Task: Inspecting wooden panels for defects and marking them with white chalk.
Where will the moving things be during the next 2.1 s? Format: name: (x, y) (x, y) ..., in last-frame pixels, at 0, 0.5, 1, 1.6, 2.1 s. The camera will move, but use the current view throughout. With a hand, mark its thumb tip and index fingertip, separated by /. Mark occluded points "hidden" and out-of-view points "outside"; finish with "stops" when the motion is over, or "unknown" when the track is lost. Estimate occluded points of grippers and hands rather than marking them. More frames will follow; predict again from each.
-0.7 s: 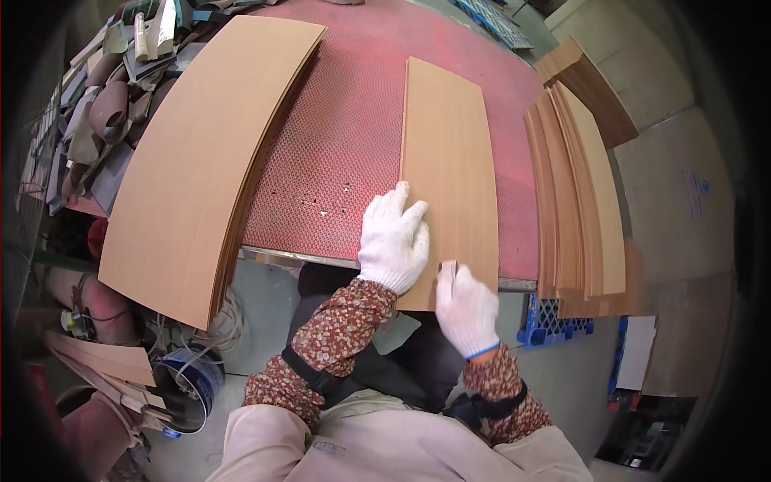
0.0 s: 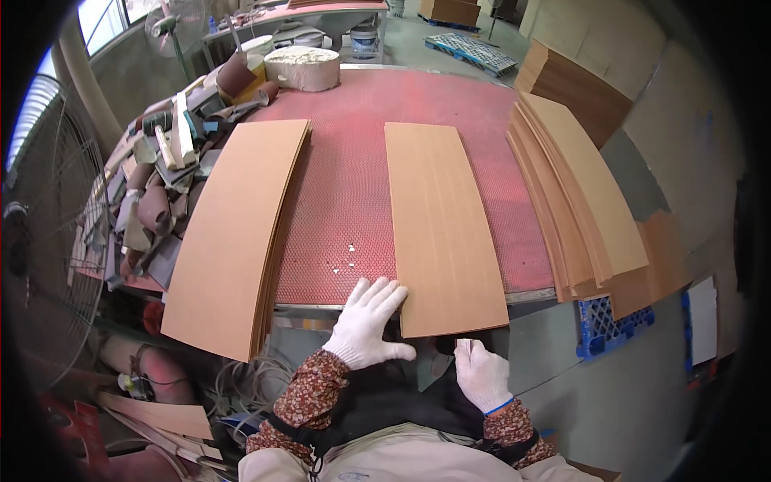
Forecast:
small white and reddish chalk piece: (464, 345) (457, 340) (450, 334) (451, 320) (429, 193)
left hand: (410, 347)/(404, 286) (414, 344)/(409, 291) (416, 321)/(411, 285) (426, 309)/(422, 278) (433, 319)/(427, 285)
right hand: (459, 347)/(468, 354) (452, 346)/(461, 354) (443, 341)/(453, 343) (446, 322)/(458, 335) (424, 196)/(437, 207)

